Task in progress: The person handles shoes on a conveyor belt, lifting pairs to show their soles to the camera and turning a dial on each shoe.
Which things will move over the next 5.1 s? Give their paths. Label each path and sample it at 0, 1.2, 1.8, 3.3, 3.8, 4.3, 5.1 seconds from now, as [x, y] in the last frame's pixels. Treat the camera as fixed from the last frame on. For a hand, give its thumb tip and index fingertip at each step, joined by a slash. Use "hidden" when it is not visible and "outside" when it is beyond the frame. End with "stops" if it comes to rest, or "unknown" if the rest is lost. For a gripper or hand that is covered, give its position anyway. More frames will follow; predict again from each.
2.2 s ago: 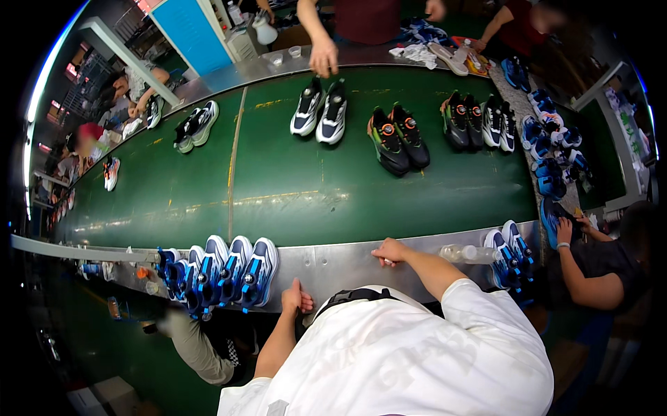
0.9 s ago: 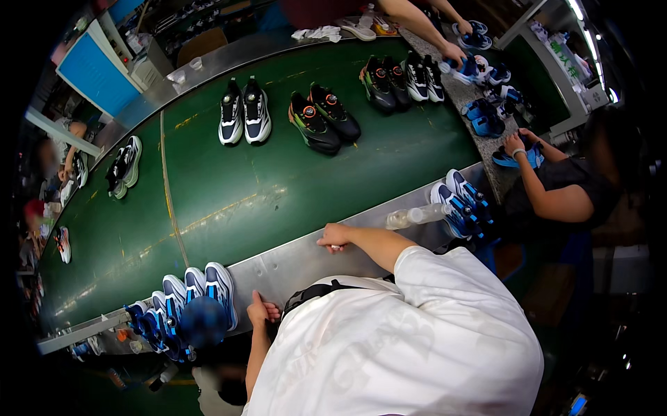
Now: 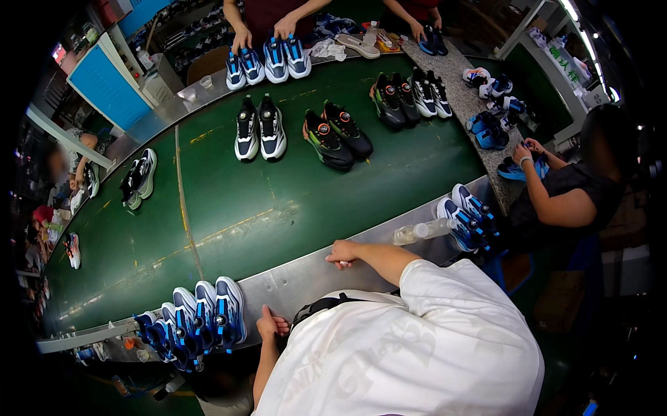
navy and white sneaker with green sole: [131, 180] [131, 180] [131, 180] [131, 180] [135, 171] [141, 183] [226, 296]
navy and white sneaker with green sole: [145, 175] [145, 175] [145, 175] [145, 175] [152, 167] [160, 171] [275, 269]
left hand: [263, 305]/[281, 321] [263, 305]/[282, 322] [263, 305]/[282, 322] [256, 271]/[257, 276] [148, 193]/[144, 181] [170, 189]/[164, 190] [288, 306]/[284, 304]
right hand: [328, 259]/[341, 268] [326, 260]/[341, 268] [326, 260]/[341, 268] [334, 260]/[350, 268] [335, 267]/[350, 275] [334, 269]/[348, 276] [294, 283]/[296, 259]

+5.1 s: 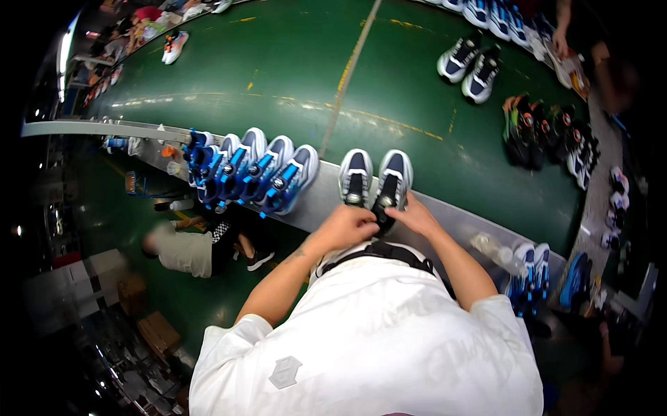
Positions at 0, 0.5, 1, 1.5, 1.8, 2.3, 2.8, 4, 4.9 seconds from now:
navy and white sneaker with green sole: [355, 182] [353, 191] [344, 180] [347, 193] [346, 197] [348, 198] [331, 211] [353, 192] [353, 194]
navy and white sneaker with green sole: [392, 185] [387, 188] [419, 179] [414, 186] [416, 185] [418, 189] [414, 199] [409, 192] [409, 195]
left hand: [371, 226]/[368, 220] [344, 204]/[343, 194] [318, 202]/[324, 194] [320, 204]/[335, 192] [318, 207]/[335, 194] [324, 215]/[336, 199] [329, 208]/[364, 212] [339, 208]/[336, 187] [342, 215]/[335, 196]
right hand: [388, 208]/[402, 187] [384, 209]/[405, 188] [429, 204]/[423, 189] [427, 220]/[420, 206] [428, 218]/[420, 205] [429, 212]/[417, 201] [415, 198]/[386, 195] [418, 216]/[424, 209] [421, 214]/[427, 201]

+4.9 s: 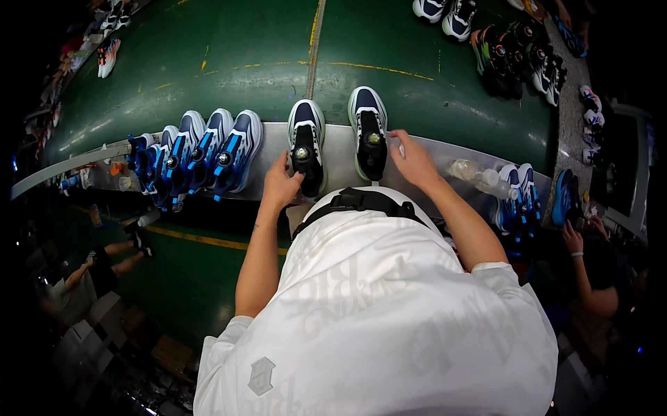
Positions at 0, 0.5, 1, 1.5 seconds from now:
navy and white sneaker with green sole: [305, 146] [306, 146] [316, 148] [320, 145]
left hand: [302, 173]/[289, 155] [302, 171]/[291, 145] [310, 173]/[298, 149] [323, 170]/[308, 152]
right hand: [387, 150]/[390, 135] [372, 147]/[372, 134] [358, 146]/[354, 129] [323, 165]/[320, 154]

